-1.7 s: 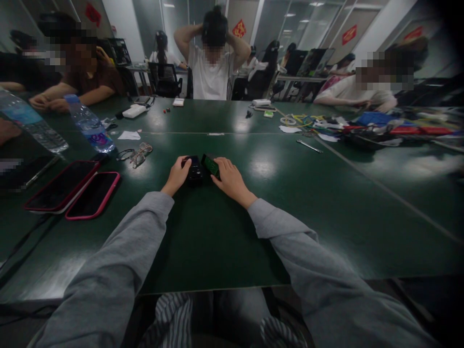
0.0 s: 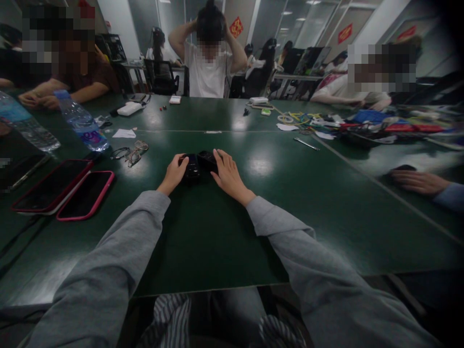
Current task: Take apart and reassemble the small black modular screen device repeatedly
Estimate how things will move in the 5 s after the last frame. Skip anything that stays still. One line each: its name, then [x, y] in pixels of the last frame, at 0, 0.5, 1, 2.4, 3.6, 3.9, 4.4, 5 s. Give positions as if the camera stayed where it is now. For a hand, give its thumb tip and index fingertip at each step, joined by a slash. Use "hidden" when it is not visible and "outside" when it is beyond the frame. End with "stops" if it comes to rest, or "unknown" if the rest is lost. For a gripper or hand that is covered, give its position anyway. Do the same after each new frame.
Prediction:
black plastic device shell: [207, 160] [220, 160] [218, 158] [218, 157] [235, 157] [239, 157] stops
left hand: [187, 158]/[187, 156] [187, 158]/[186, 155] [186, 158]/[187, 156] [186, 158]/[186, 156] [186, 158]/[186, 156] [186, 158]/[186, 156] [184, 156]/[187, 155] [209, 176]/[203, 158]
right hand: [215, 172]/[210, 152] [233, 158]/[228, 148] [212, 170]/[211, 159] [219, 166]/[222, 150] [227, 160]/[223, 147] [208, 179]/[204, 173] stops

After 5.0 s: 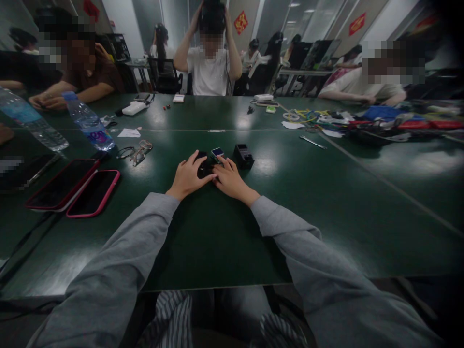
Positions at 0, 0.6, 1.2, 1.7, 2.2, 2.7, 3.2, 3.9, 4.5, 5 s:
black plastic device shell: [203, 164] [195, 147] [188, 150] [183, 151] stops
left hand: [214, 175]/[207, 157] [199, 159]/[201, 147] [195, 162]/[195, 155] [208, 173]/[206, 161] [208, 168]/[202, 158] [200, 162]/[196, 153] [188, 160]/[192, 159] [189, 161]/[193, 161] [191, 162]/[194, 161] [194, 163]/[196, 161]

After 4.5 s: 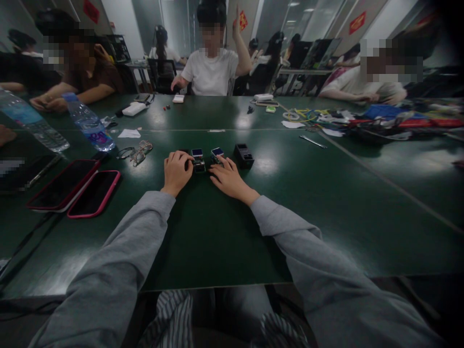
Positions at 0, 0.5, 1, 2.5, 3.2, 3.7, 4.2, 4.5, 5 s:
left hand: [190, 162]/[194, 160] [194, 163]/[196, 161] [195, 164]/[197, 162] [198, 163]/[199, 163] stops

